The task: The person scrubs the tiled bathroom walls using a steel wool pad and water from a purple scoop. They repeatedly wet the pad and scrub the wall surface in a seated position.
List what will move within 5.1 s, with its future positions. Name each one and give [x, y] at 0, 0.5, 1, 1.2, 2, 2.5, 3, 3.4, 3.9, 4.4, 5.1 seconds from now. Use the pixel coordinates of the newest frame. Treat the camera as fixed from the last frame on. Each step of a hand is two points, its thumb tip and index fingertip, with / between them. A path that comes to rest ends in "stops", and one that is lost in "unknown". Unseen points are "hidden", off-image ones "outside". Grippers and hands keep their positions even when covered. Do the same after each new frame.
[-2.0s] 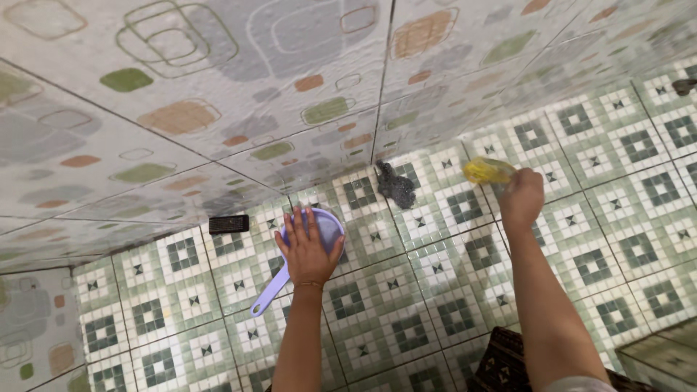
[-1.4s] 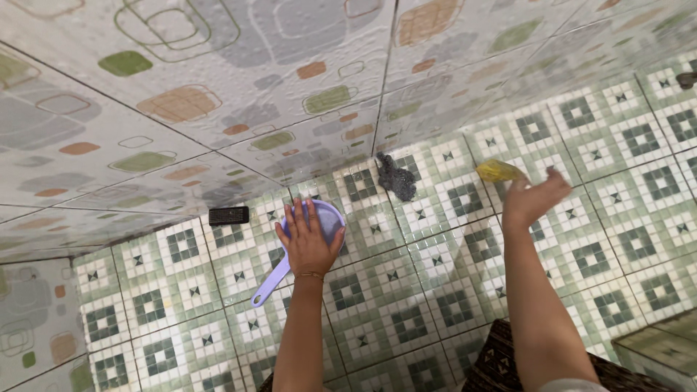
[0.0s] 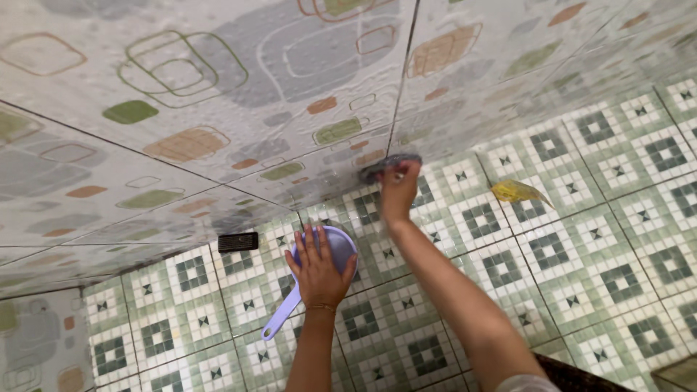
gray steel wool pad: [389, 167] [472, 126] [507, 122] [446, 152] [449, 159] [483, 144] [424, 158] [390, 162] [498, 125] [351, 161] [372, 163]
right hand: [391, 168]/[402, 165] [459, 137]/[467, 127] [499, 126]/[508, 118] [438, 152]/[446, 145] [456, 156]/[442, 147] [489, 139]/[476, 134] [405, 171]/[428, 154] [380, 179]/[397, 157] [457, 143]/[493, 119] [330, 194]/[356, 155] [355, 194]/[370, 164]

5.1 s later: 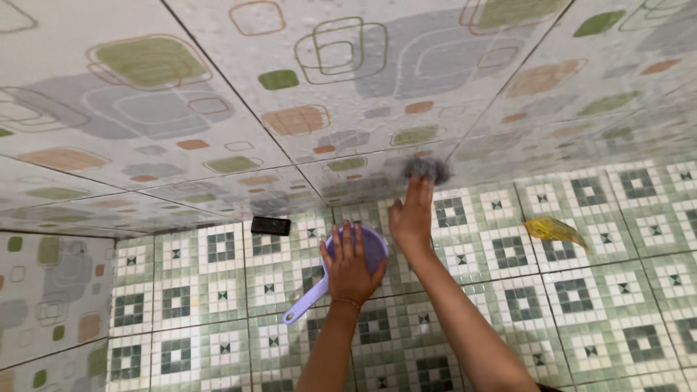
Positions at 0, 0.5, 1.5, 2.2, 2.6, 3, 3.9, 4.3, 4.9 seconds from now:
gray steel wool pad: [426, 170] [421, 164] [406, 155] [572, 141] [499, 147] [510, 153] [393, 135] [417, 148] [328, 175]
purple plastic scoop: [356, 254] [356, 249] [354, 253] [357, 249] [356, 253] [354, 255] [377, 237] [376, 246] [346, 259]
left hand: [386, 257]/[354, 223] [385, 258]/[353, 223] [386, 260]/[354, 224] [388, 256]/[354, 221] [390, 260]/[349, 227] [384, 275]/[335, 232] [405, 259]/[371, 215] [385, 267]/[357, 222] [376, 264]/[340, 229]
right hand: [398, 197]/[418, 171] [391, 198]/[410, 172] [369, 194]/[391, 163] [577, 136]/[562, 130] [477, 159]/[501, 137] [482, 166]/[508, 140] [372, 155]/[399, 123] [401, 153]/[432, 147] [326, 180]/[346, 172]

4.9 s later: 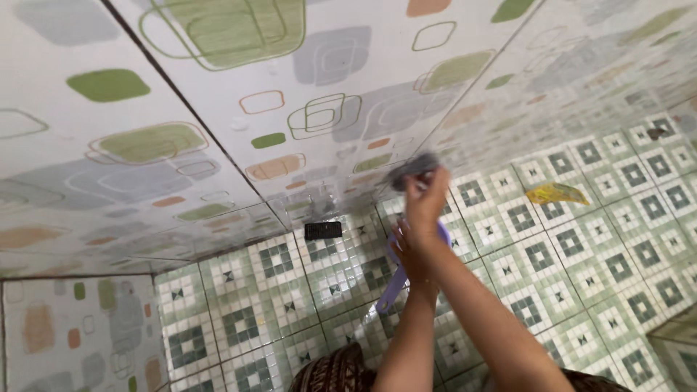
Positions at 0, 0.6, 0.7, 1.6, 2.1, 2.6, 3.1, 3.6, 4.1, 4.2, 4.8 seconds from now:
gray steel wool pad: [414, 170] [427, 165] [390, 179] [433, 167] [402, 181] [483, 155] [456, 152] [414, 171] [455, 166] [467, 164] [369, 195]
purple plastic scoop: [417, 246] [421, 241] [424, 241] [419, 240] [419, 244] [425, 240] [421, 241] [419, 245] [426, 238] [428, 241] [388, 259]
left hand: [444, 245]/[409, 220] [437, 271]/[409, 223] [436, 268]/[408, 222] [430, 265]/[409, 220] [436, 259]/[409, 220] [438, 268]/[414, 219] [436, 268]/[411, 219] [448, 257]/[415, 219] [461, 254]/[429, 206] [458, 257]/[433, 208] [426, 269]/[397, 228]
right hand: [412, 175]/[433, 164] [425, 172]/[437, 162] [393, 182]/[403, 177] [433, 166]/[444, 159] [399, 177]/[409, 173] [478, 157]/[487, 149] [458, 146]/[478, 133] [415, 167]/[438, 154] [452, 164]/[466, 157] [462, 164]/[472, 160] [371, 191]/[372, 183]

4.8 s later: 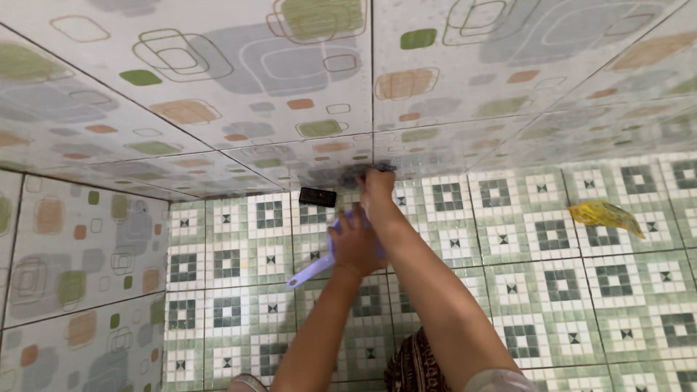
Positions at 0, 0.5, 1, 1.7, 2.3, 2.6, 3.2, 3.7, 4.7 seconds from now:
gray steel wool pad: [368, 173] [474, 164] [371, 178] [486, 173] [373, 185] [424, 181] [366, 171] [379, 145] [332, 239]
purple plastic scoop: [354, 240] [330, 242] stops
left hand: [391, 261]/[373, 212] [361, 261]/[350, 210] [366, 249]/[350, 209] [367, 250]/[352, 209] [366, 249]/[351, 209] [365, 250]/[350, 209] [365, 249]/[349, 209] [365, 250]/[348, 209] [324, 276]/[303, 216]
right hand: [370, 170]/[375, 161] [474, 160]/[491, 151] [376, 177]/[385, 168] [489, 173]/[498, 168] [367, 182]/[370, 177] [428, 175]/[429, 169] [372, 171]/[371, 167] [375, 147]/[386, 138] [326, 255]/[325, 236]

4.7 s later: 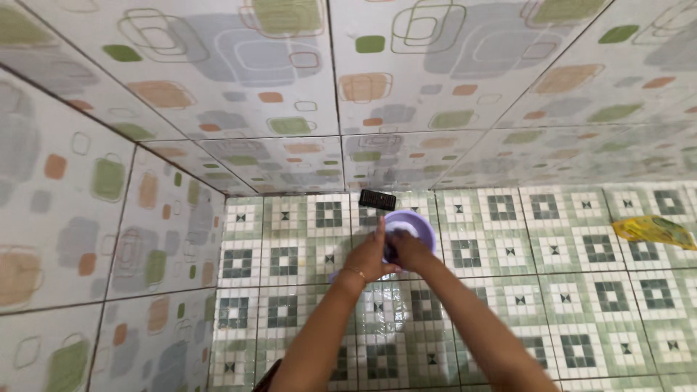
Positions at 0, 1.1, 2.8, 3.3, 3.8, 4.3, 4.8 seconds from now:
gray steel wool pad: [395, 242] outside outside outside outside outside [210, 1]
purple plastic scoop: [405, 236] [397, 242] [359, 243] stops
left hand: [400, 274]/[381, 214] [399, 274]/[366, 224] [368, 279]/[352, 218] [367, 279]/[362, 217] stops
right hand: [390, 258]/[387, 239] [661, 56]/outside outside outside unknown

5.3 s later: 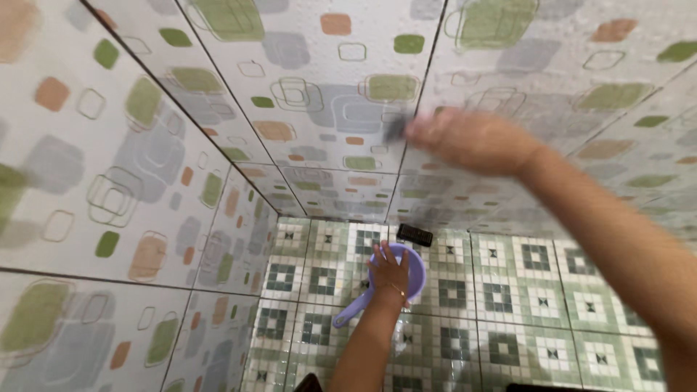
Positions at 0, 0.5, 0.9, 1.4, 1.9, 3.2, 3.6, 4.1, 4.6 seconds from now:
gray steel wool pad: [401, 128] [402, 114] [422, 168] [458, 127] [500, 145] [477, 164] [447, 227] [408, 192] [419, 211]
left hand: [404, 308]/[404, 248] [401, 296]/[399, 243] [405, 306]/[405, 241] [405, 308]/[405, 244] [402, 306]/[405, 243] [404, 308]/[405, 245] [405, 298]/[405, 244] [404, 294]/[405, 247] [404, 278]/[405, 245]
right hand: [441, 140]/[419, 125] [421, 132]/[405, 115] [446, 182]/[419, 174] [469, 151]/[459, 132] [529, 156]/[507, 141] [481, 180]/[476, 172] [454, 240]/[440, 224] [414, 205]/[406, 198] [417, 221]/[408, 209]

